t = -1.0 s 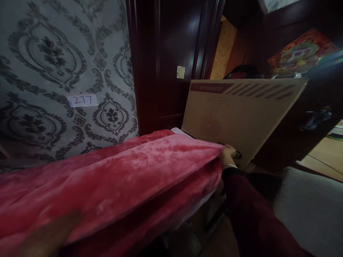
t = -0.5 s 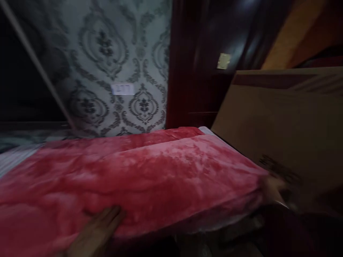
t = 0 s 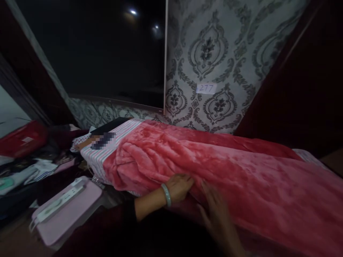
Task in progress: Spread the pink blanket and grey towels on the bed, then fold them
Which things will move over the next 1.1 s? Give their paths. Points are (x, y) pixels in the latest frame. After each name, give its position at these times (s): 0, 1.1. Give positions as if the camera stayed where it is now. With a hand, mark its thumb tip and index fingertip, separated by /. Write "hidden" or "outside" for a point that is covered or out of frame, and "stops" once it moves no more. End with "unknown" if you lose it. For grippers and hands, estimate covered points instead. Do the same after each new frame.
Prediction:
pink plush blanket: (220, 178) (189, 171)
right hand: (205, 202)/(202, 184) (198, 193)/(196, 184)

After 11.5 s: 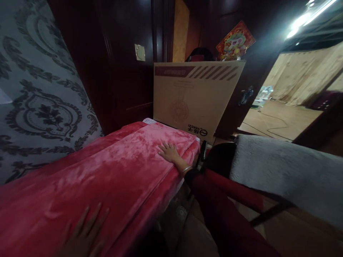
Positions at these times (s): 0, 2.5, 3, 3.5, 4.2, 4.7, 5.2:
pink plush blanket: (86, 193) outside outside outside outside outside outside

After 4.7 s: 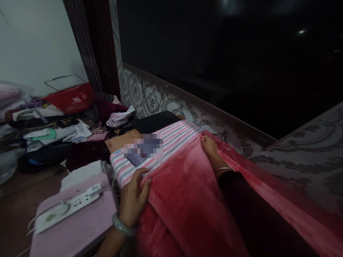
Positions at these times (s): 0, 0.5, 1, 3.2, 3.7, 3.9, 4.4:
pink plush blanket: (236, 218) (260, 237) outside outside outside outside outside
left hand: (151, 179)/(148, 173) (151, 177)/(148, 172) (158, 172)/(152, 162) (233, 221)/(220, 192) outside outside outside
right hand: (201, 139)/(201, 140) (190, 152)/(191, 142) (255, 222)/(251, 200) unknown

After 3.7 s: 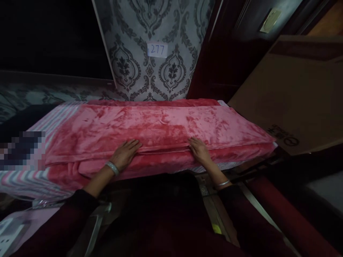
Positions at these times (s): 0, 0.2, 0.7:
left hand: (136, 151)/(142, 146) (135, 153)/(142, 147) (151, 150)/(148, 139)
right hand: (188, 146)/(184, 141) (189, 149)/(185, 145) (167, 147)/(165, 138)

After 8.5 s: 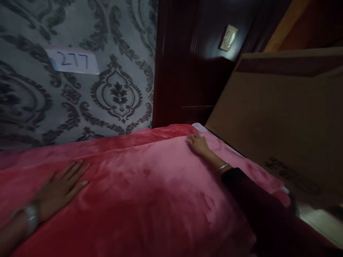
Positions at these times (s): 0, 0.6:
pink plush blanket: (118, 196) (122, 217)
right hand: (190, 140)/(189, 135) (130, 170)/(129, 158)

